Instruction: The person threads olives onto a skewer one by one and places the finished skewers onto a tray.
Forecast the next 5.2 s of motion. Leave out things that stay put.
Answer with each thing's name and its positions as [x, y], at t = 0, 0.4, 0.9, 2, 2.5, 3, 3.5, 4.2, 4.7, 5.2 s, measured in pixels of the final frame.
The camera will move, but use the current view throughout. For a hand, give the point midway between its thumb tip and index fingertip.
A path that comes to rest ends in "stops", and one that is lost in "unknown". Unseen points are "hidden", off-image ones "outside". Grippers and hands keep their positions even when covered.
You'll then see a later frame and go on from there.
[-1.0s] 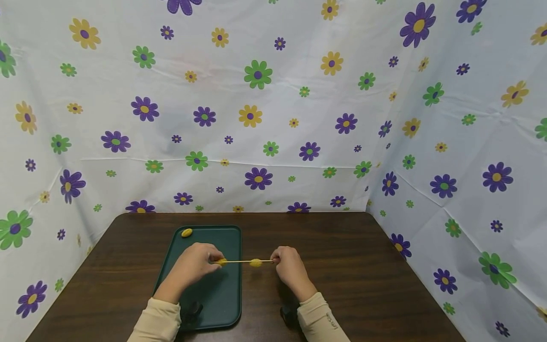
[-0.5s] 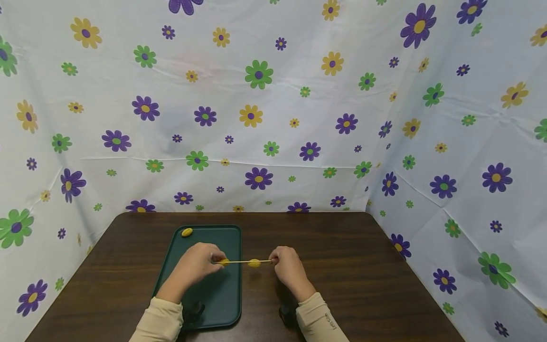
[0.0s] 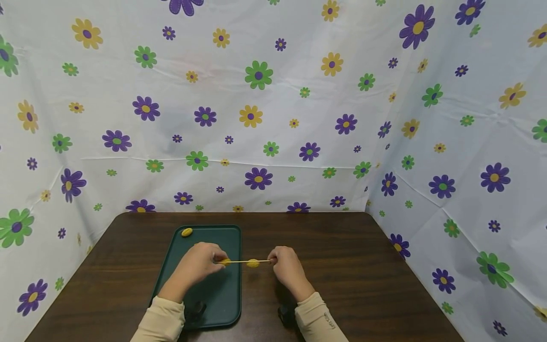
wooden skewer: [243, 261] [241, 262] [240, 263] [239, 264] [237, 263] [244, 255] [254, 252] stops
yellow-green olive: [253, 263] [252, 264] [250, 265] [247, 266] [246, 265] [256, 257] [267, 255] stops
yellow-green olive: [226, 262] [227, 263] [228, 264] [232, 265] [231, 263] [243, 255] [254, 252] stops
yellow-green olive: hidden hidden hidden hidden hidden [202, 253] [200, 253] [202, 255] [208, 252] [213, 254]
left hand: [224, 268] [225, 268] [227, 270] [230, 270] [231, 269] [215, 259] [197, 257] [199, 259] [206, 257] [211, 259]
right hand: [271, 265] [271, 265] [269, 266] [266, 267] [265, 266] [274, 260] [284, 258] stops

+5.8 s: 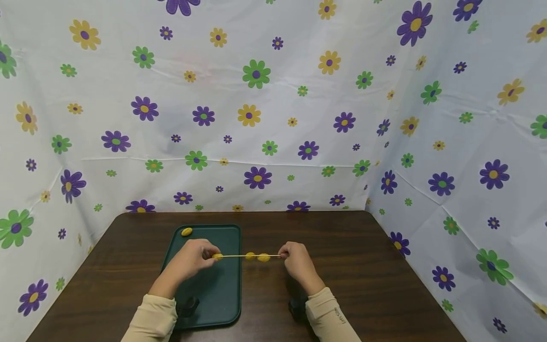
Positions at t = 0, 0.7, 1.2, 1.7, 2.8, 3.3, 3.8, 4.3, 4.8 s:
yellow-green olive: [264, 257] [261, 259] [259, 259] [257, 259] [255, 261] [253, 262] [254, 258] [263, 256] [266, 256]
yellow-green olive: [250, 256] [247, 257] [245, 257] [243, 258] [241, 260] [240, 261] [240, 257] [250, 253] [253, 253]
yellow-green olive: [217, 256] [218, 258] [219, 258] [222, 259] [226, 261] [228, 262] [228, 257] [238, 253] [241, 251]
left hand: [216, 262] [217, 263] [218, 264] [220, 264] [224, 265] [225, 266] [225, 262] [199, 253] [194, 249]

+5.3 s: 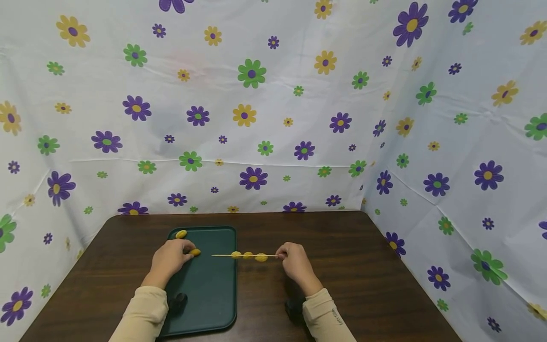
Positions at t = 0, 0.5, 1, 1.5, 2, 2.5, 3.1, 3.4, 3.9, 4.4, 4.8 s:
yellow-green olive: [195, 252] [196, 252] [198, 255] [199, 257] [201, 255] [203, 257] [204, 259] [204, 261] [206, 260] [208, 261] [210, 261]
left hand: [191, 256] [193, 256] [193, 258] [197, 261] [198, 260] [200, 261] [202, 263] [203, 265] [204, 264] [207, 266] [209, 266]

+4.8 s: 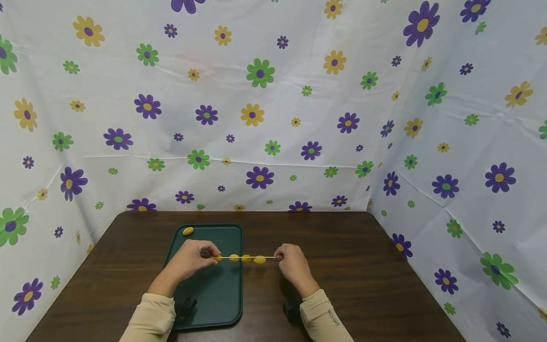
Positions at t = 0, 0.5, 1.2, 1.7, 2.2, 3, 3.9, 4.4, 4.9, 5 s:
wooden skewer: [245, 257] [245, 258] [243, 258] [242, 257] [248, 256] [251, 254] [255, 250] stops
yellow-green olive: [259, 260] [258, 261] [257, 260] [256, 259] [261, 258] [265, 257] [269, 254] stops
yellow-green olive: [246, 258] [246, 259] [244, 259] [243, 257] [249, 256] [251, 254] [256, 251] stops
yellow-green olive: [234, 257] [233, 258] [231, 258] [230, 256] [237, 255] [240, 253] [245, 249] stops
yellow-green olive: [217, 258] [219, 259] [222, 259] [219, 257] [225, 254] [228, 251] [233, 248] stops
left hand: [216, 263] [217, 263] [218, 264] [218, 261] [206, 253] [180, 232] [185, 233] stops

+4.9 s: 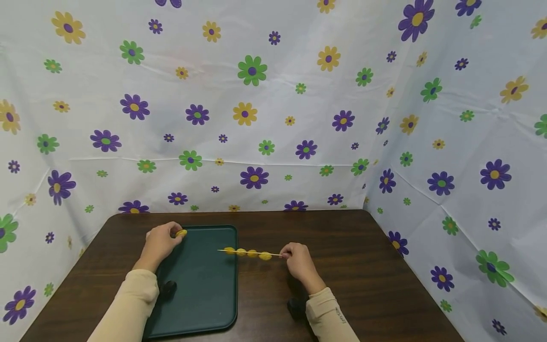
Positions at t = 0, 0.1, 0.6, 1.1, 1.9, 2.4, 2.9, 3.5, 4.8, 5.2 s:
wooden skewer: [252, 253] [252, 253] [254, 244] [251, 235] [244, 238] [239, 240] stops
yellow-green olive: [265, 256] [266, 256] [267, 247] [264, 238] [257, 240] [253, 243] stops
yellow-green olive: [252, 254] [253, 253] [254, 244] [251, 236] [245, 238] [240, 241] stops
yellow-green olive: [241, 252] [241, 252] [243, 242] [240, 234] [233, 238] [228, 241] stops
yellow-green olive: [229, 251] [230, 250] [232, 241] [229, 232] [222, 236] [217, 240] stops
yellow-green olive: [182, 233] [184, 234] [188, 239] [191, 244] [198, 243] stops
left hand: [178, 236] [180, 237] [185, 242] [188, 248] [196, 246] [198, 248] stops
right hand: [282, 258] [283, 258] [284, 250] [280, 240] [273, 241] [268, 242] stops

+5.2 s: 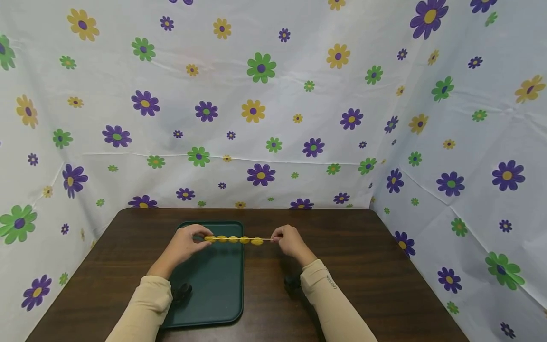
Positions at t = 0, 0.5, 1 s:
wooden skewer: [244, 239] [237, 249] [230, 255]
yellow-green olive: [256, 241] [250, 255] [240, 264]
yellow-green olive: [244, 239] [238, 250] [230, 256]
yellow-green olive: [233, 239] [227, 246] [222, 248]
left hand: [209, 242] [203, 240] [194, 239]
right hand: [273, 243] [265, 262] [251, 278]

